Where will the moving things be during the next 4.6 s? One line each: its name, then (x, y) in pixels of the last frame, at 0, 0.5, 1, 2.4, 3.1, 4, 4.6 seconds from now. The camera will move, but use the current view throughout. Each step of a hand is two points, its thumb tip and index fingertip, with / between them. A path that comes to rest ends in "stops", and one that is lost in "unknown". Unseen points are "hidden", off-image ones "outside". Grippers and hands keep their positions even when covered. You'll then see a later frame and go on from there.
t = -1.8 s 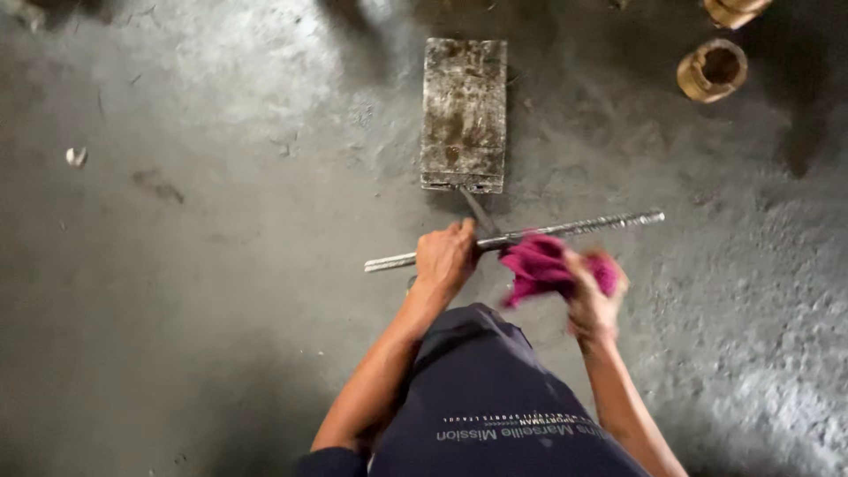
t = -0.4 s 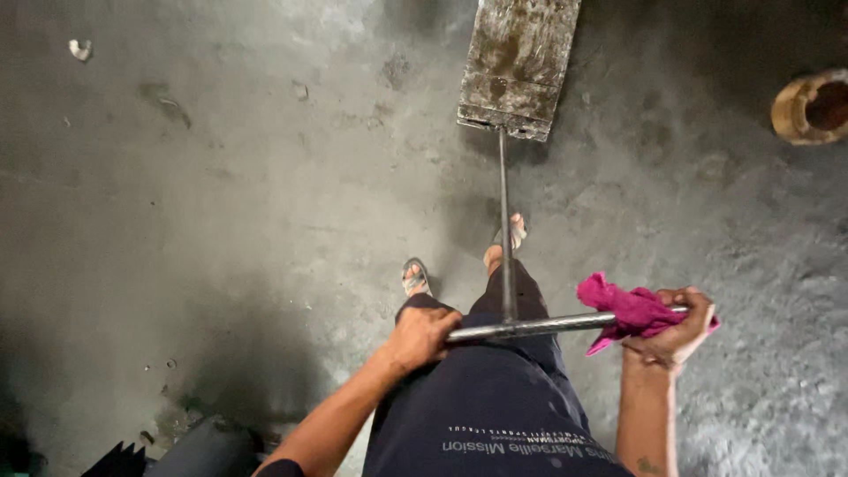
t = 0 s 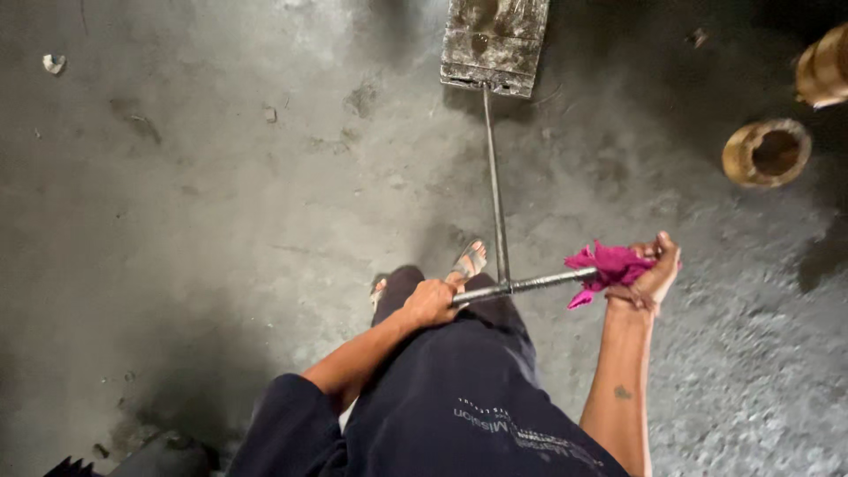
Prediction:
metal trolley with T-handle: (490, 133) (520, 57) (520, 17) outside outside outside outside
pink cloth rag: (610, 268) (694, 123) (712, 11) (710, 26) outside outside outside
left hand: (465, 302)/(455, 297) (539, 204)/(534, 199) (521, 130)/(505, 134) (518, 78)/(523, 69) outside outside outside
right hand: (670, 236)/(663, 251) (765, 66)/(752, 90) outside outside outside outside outside

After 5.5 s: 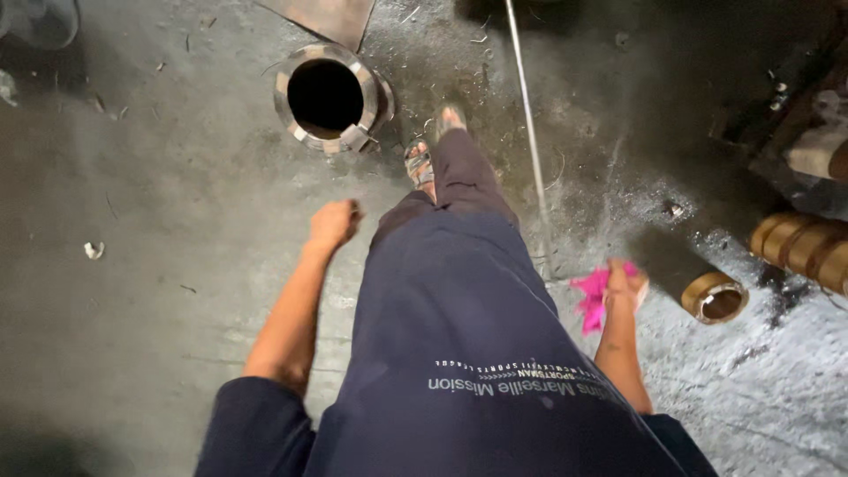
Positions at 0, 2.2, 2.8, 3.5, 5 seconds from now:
pink cloth rag: (599, 293) hidden hidden outside outside

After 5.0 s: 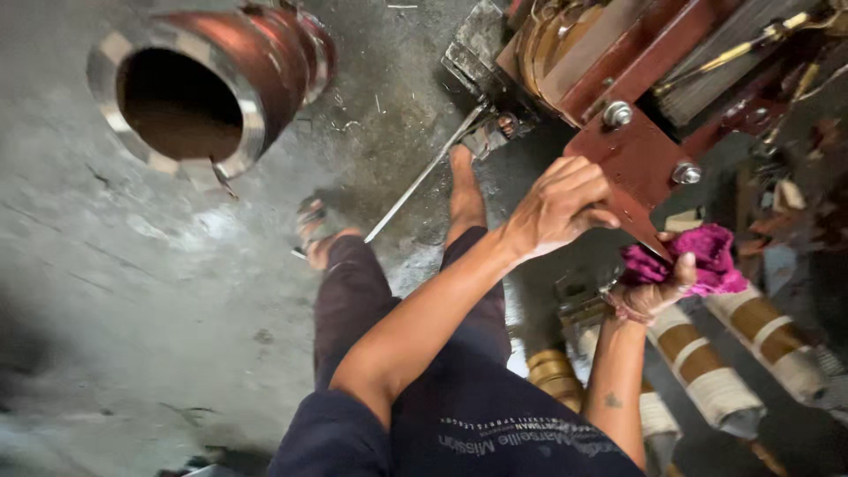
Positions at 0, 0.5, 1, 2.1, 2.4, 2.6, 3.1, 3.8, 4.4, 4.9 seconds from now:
metal trolley with T-handle: (464, 129) (464, 129) (464, 129) (419, 228) (453, 296) (449, 296) (406, 314) (424, 293) (407, 316) (406, 339)
pink cloth rag: (696, 260) (511, 374) (348, 341) (355, 284) (377, 369) (408, 370) (446, 414) (466, 443) (419, 437) (424, 450)
red-framed transformer core with coils: (649, 80) hidden hidden hidden hidden (537, 254) (537, 254) (537, 254) (448, 312) hidden
right hand: (691, 258)/(671, 237) (507, 364)/(524, 365) (349, 331)/(351, 329) (351, 276)/(364, 275) (372, 360)/(378, 350) (400, 367)/(408, 354) (430, 417)/(457, 414) (450, 458)/(475, 427) (394, 446)/(428, 438) (402, 463)/(432, 453)

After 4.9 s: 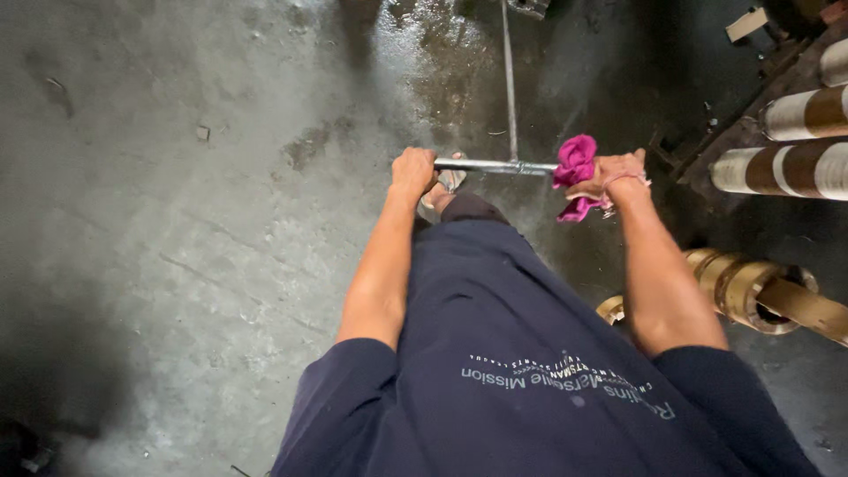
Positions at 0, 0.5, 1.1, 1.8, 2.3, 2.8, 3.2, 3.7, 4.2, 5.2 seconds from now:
metal trolley with T-handle: (509, 66) (488, 132) (472, 256) (469, 389) (490, 463) outside outside outside outside outside
pink cloth rag: (576, 170) (547, 233) (555, 332) (557, 421) (565, 475) outside outside outside outside outside
red-framed transformer core with coils: hidden hidden hidden (438, 313) (471, 369) (508, 469) outside outside outside outside
left hand: (435, 160)/(434, 156) (418, 221)/(415, 217) (429, 338)/(423, 318) (441, 461)/(441, 456) outside outside outside outside outside outside
right hand: (558, 201)/(588, 188) (533, 263)/(566, 243) (546, 366)/(572, 338) (565, 447)/(570, 426) outside/(563, 467) outside outside outside outside outside

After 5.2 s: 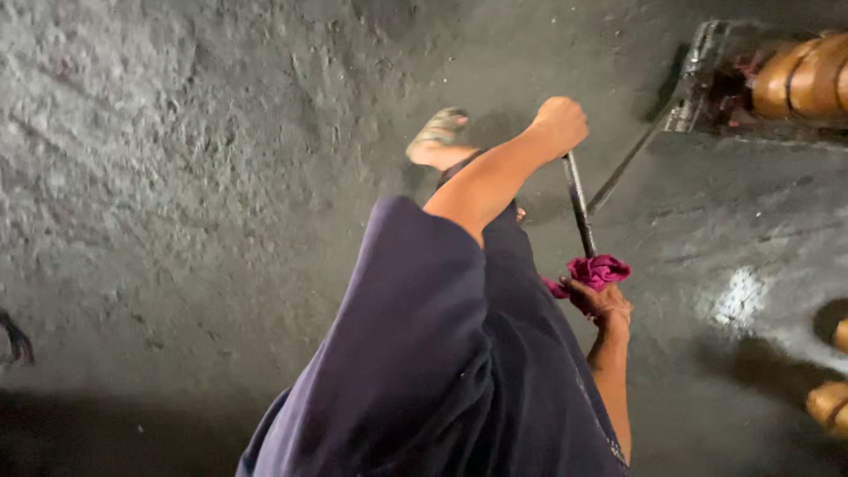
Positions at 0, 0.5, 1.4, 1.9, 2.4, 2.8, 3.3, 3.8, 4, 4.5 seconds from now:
metal trolley with T-handle: (643, 143) (521, 116) (323, 119) (209, 104) (129, 141) (54, 134) outside outside outside outside
pink cloth rag: (595, 273) (478, 244) (282, 252) (165, 218) (80, 198) (4, 179) outside outside outside outside
red-framed transformer core with coils: (802, 77) (634, 77) (380, 76) hidden hidden hidden hidden hidden hidden hidden
left hand: (568, 137)/(568, 138) (429, 96)/(428, 98) (222, 112)/(230, 113) (119, 70)/(122, 68) (31, 61)/(34, 53) outside outside outside outside outside
right hand: (560, 277)/(578, 282) (444, 252)/(467, 255) (242, 250)/(287, 254) (127, 210)/(168, 225) (41, 184)/(85, 211) outside/(12, 188) outside outside outside outside

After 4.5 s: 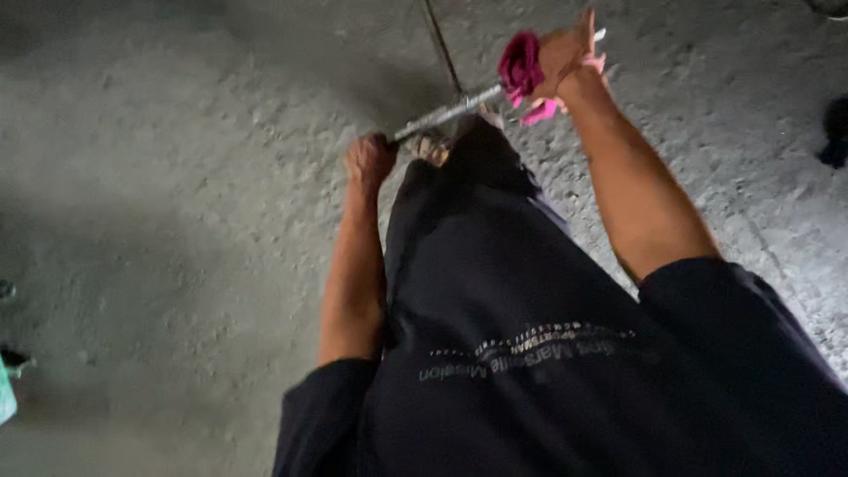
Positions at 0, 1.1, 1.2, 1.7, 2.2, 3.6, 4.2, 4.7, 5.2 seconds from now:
metal trolley with T-handle: (440, 42) (639, 241) (653, 254) (742, 291) (790, 367) outside outside outside outside
pink cloth rag: (521, 69) (691, 263) (703, 272) (788, 314) (825, 370) outside outside outside outside
left hand: (402, 136)/(388, 141) (594, 316)/(579, 311) (607, 323)/(591, 320) (703, 371)/(685, 366) (753, 435)/(741, 432) outside outside outside outside
right hand: (534, 113)/(557, 65) (699, 294)/(721, 262) (710, 301)/(742, 271) (795, 343)/(815, 306) (828, 395)/outside outside outside outside outside

